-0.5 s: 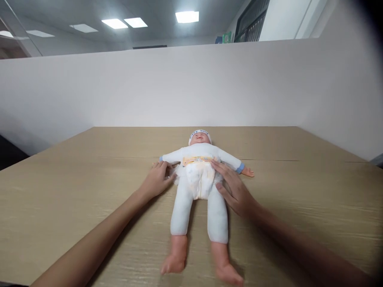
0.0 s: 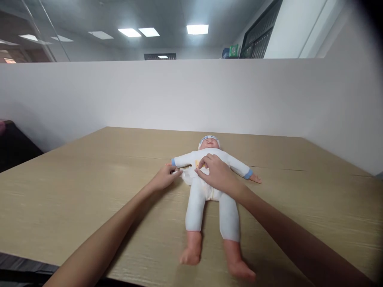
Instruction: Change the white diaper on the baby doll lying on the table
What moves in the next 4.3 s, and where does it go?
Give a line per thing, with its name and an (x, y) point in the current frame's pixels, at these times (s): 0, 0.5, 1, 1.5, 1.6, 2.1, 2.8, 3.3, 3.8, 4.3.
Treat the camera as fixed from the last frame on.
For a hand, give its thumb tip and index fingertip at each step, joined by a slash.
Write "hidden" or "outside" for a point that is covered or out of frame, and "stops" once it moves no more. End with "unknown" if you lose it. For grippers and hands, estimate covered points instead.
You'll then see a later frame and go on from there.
left hand: (184, 171)/(175, 178) (197, 156)/(191, 166) (200, 160)/(201, 161) (200, 162)/(196, 161) (205, 172)/(203, 175) (212, 197)/(201, 197) (210, 196)/(205, 197) (209, 195)/(202, 191) (210, 191)/(201, 184) (209, 185)/(206, 189)
right hand: (198, 169)/(201, 169) (197, 171)/(200, 160) (204, 161)/(200, 156) (212, 164)/(207, 155) (213, 178)/(211, 171) (221, 200)/(227, 204) (221, 208)/(218, 200) (220, 204)/(222, 200) (225, 194)/(227, 195) (224, 191)/(225, 195)

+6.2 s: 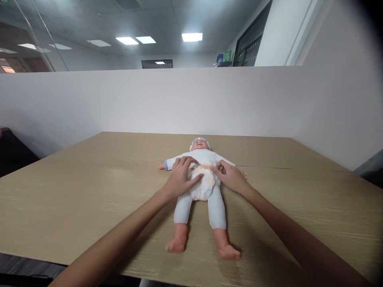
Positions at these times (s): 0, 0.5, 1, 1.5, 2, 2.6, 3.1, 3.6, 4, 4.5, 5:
baby doll in white outfit: (201, 161) (201, 161) (201, 161) (201, 161) (201, 161) (201, 161) (200, 161) (206, 176) outside outside outside
white diaper with orange print: (201, 182) (202, 184) (202, 184) (202, 184) (202, 184) (202, 183) (200, 182) (200, 182) (200, 182) (200, 182) outside
left hand: (199, 175)/(196, 167) (217, 176)/(211, 164) (215, 178)/(212, 165) (214, 178)/(211, 166) (216, 178)/(211, 166) (212, 175)/(212, 160) (179, 167)/(175, 159) (183, 183)/(178, 184) outside/(205, 258) outside unknown
right hand: (213, 167)/(219, 173) (219, 167)/(222, 175) (218, 168)/(223, 173) (211, 168)/(216, 172) (219, 175)/(214, 171) (221, 184)/(212, 169) (224, 169)/(224, 159) (226, 179)/(221, 172) (280, 286)/(254, 246) outside outside

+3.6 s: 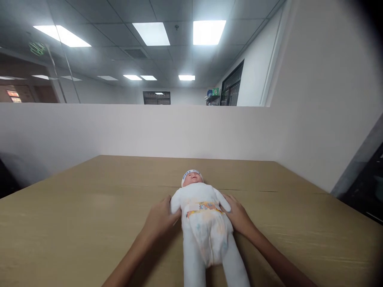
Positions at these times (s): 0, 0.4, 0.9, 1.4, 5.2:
baby doll in white outfit: (201, 201) outside outside hidden outside
left hand: (180, 208)/(174, 210) outside outside unknown
right hand: (219, 204)/(215, 196) outside/(245, 270) outside outside outside

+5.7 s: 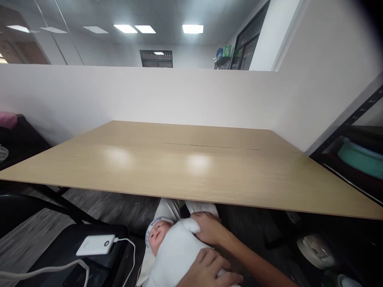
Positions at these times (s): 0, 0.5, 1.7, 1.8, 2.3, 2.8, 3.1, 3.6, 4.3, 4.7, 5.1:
baby doll in white outfit: (183, 257) (201, 261) (201, 172) (201, 167) (199, 148) (200, 140) stops
left hand: (233, 286)/(237, 275) (164, 262)/(158, 226) (176, 166)/(173, 159) (176, 162)/(174, 157) (178, 143)/(174, 138) (176, 140)/(175, 137) (176, 141)/(175, 137) (175, 142)/(173, 140) (171, 138)/(170, 142) stops
right hand: (195, 232)/(192, 226) (220, 227)/(213, 213) (233, 172)/(236, 175) (230, 167)/(233, 169) (220, 148)/(224, 151) (221, 144)/(224, 144) (222, 144)/(223, 140) (223, 145)/(225, 142) (228, 145)/(229, 146) (228, 144)/(228, 144) (228, 143)/(226, 143)

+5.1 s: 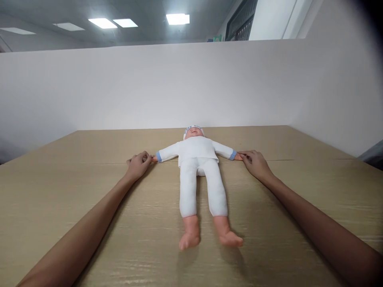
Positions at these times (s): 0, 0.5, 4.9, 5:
right hand: (242, 155)/(237, 154) (242, 155)/(242, 156) outside/(187, 284) outside/(186, 285)

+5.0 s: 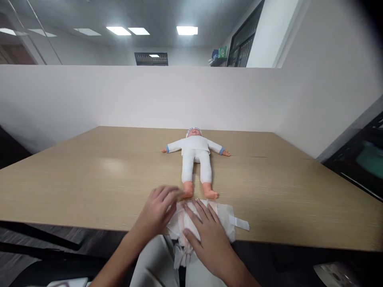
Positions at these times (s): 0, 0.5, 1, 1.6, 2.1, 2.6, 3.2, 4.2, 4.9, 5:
baby doll in white outfit: (196, 147) (196, 147) (191, 141) (184, 138) (187, 139) (194, 145) stops
white diaper with orange print: (197, 230) (199, 229) (201, 209) (196, 176) (195, 177) (195, 177) (195, 177) (196, 160) (195, 164) (195, 164)
left hand: (173, 202)/(184, 194) (196, 189)/(208, 186) (208, 151)/(211, 145) (204, 139)/(209, 132) (205, 146)/(207, 141) (188, 173)/(194, 160) (174, 183)/(186, 170) (188, 153)/(186, 156) (189, 144)/(186, 154) (188, 145)/(185, 154)
right hand: (188, 229)/(184, 206) (188, 230)/(184, 205) (187, 194)/(184, 180) (191, 145)/(187, 146) (203, 164)/(204, 156) (212, 169)/(205, 163) (217, 174)/(204, 175) (208, 156)/(205, 159) (203, 149)/(200, 152) (204, 150)/(203, 153)

